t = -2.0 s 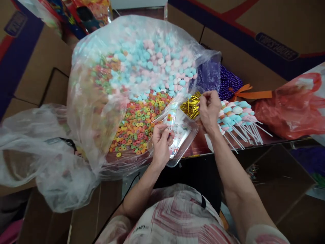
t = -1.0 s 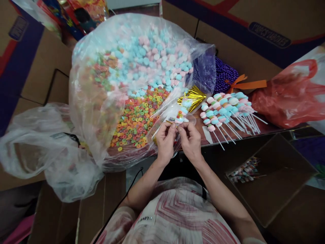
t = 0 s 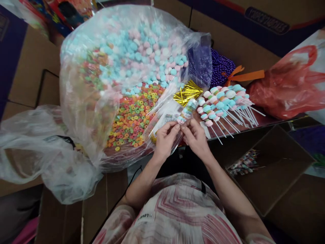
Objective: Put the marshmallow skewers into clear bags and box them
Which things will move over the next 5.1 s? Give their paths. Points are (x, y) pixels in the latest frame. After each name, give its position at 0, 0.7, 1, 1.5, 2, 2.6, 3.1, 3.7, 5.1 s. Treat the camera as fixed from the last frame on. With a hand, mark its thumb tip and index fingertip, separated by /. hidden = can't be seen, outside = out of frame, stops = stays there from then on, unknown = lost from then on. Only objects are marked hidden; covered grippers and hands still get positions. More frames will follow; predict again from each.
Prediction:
bagged marshmallow skewer: (187, 112) (183, 110) (183, 122) (198, 125) hidden hidden hidden hidden hidden
gold twist tie: (180, 125) (180, 123) (193, 127) (200, 143) hidden hidden hidden hidden hidden
small clear printed bag: hidden hidden hidden hidden (166, 137) (173, 125) (181, 130) (182, 129) (181, 124)
left hand: (181, 125)/(180, 126) (182, 120)/(182, 125) (174, 121)/(180, 132) (192, 135)/(191, 140) (169, 123)/(168, 126) (170, 117)/(166, 116) (174, 124)/(177, 136) (186, 124)/(180, 126) (170, 114)/(168, 121)
right hand: (181, 126)/(182, 130) (183, 127)/(180, 131) (188, 127)/(185, 129) (203, 144)/(201, 146) (262, 150)/(255, 157) (175, 129)/(176, 130) (188, 124)/(189, 129) (188, 128)/(188, 135) (215, 119)/(212, 126)

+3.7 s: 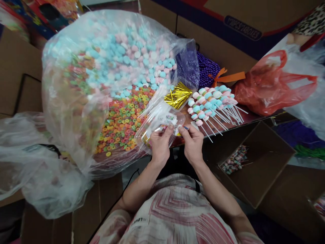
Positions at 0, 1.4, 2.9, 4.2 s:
small clear printed bag: (173, 129) (172, 124) (167, 122) (166, 122)
blue and pink marshmallow skewer: (194, 116) (195, 116) (194, 131) (195, 130)
left hand: (176, 124)/(171, 127) (161, 116)/(160, 122) (157, 113)/(156, 119) (154, 112)/(155, 117)
right hand: (178, 128)/(180, 135) (204, 118)/(202, 126) (210, 139)/(207, 140) (211, 140)/(209, 141)

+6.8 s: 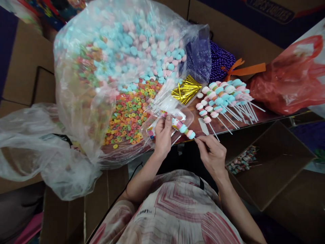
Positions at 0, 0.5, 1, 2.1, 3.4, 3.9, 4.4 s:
small clear printed bag: (165, 115) (168, 114) (171, 114) (171, 117) (154, 105) (163, 105) (183, 106)
blue and pink marshmallow skewer: (182, 127) (179, 127) (177, 122) (173, 119) (154, 107) (163, 107) (182, 108)
gold twist tie: hidden hidden hidden hidden (180, 91) (167, 114) (172, 122)
left hand: (171, 113)/(174, 118) (172, 113)/(178, 118) (177, 116)/(181, 122) (179, 118)/(179, 120) (158, 116)/(159, 120) (163, 114)/(161, 115) (175, 123)/(174, 123)
right hand: (198, 140)/(195, 142) (192, 140)/(190, 146) (186, 133)/(185, 139) (184, 140)/(185, 147) (182, 91)/(182, 91) (171, 111)/(169, 115) (173, 122)/(180, 128)

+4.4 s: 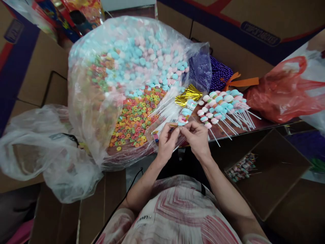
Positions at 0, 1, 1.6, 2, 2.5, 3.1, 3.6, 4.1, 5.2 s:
small clear printed bag: (186, 112) (191, 116) (185, 112) (174, 121) (183, 117) hidden hidden hidden hidden
blue and pink marshmallow skewer: (185, 114) (190, 118) (185, 113) (174, 121) (183, 119) hidden hidden hidden hidden
gold twist tie: (176, 126) (182, 130) (182, 133) (188, 126) (191, 137) hidden hidden hidden hidden
small clear printed bag: hidden hidden hidden hidden hidden (168, 134) (165, 131) (180, 128) (185, 129)
left hand: (178, 127)/(177, 128) (183, 131)/(182, 129) (184, 128)/(178, 129) (171, 115)/(183, 127) (194, 133)/(191, 137) (170, 128)/(171, 126) (162, 118)/(163, 122) (179, 122)/(178, 123) (182, 123)/(180, 127)
right hand: (177, 126)/(183, 132) (183, 129)/(186, 134) (184, 130)/(178, 130) (188, 128)/(186, 132) (193, 139)/(188, 139) (252, 157)/(249, 161) (184, 141)/(182, 139) (180, 134)/(182, 138) (192, 128)/(191, 136)

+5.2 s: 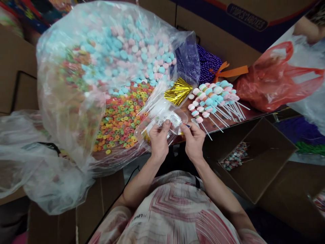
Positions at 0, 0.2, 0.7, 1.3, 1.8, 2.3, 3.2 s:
small clear printed bag: (175, 125) (175, 127) (173, 127) (173, 131) (176, 124) (169, 116) (163, 122)
pink marshmallow skewer: (195, 113) (195, 113) (195, 113) (195, 113) (196, 113) (201, 114) (177, 128)
left hand: (171, 119)/(170, 124) (169, 120)/(168, 124) (165, 118)/(162, 122) (156, 116)/(164, 125) (166, 113)/(165, 120) (156, 109)/(158, 117) (153, 112)/(156, 117)
right hand: (182, 124)/(183, 132) (188, 122)/(190, 136) (183, 126)/(183, 127) (188, 125)/(192, 139) (206, 120)/(205, 131) (209, 127)/(207, 130) (193, 137)/(190, 139)

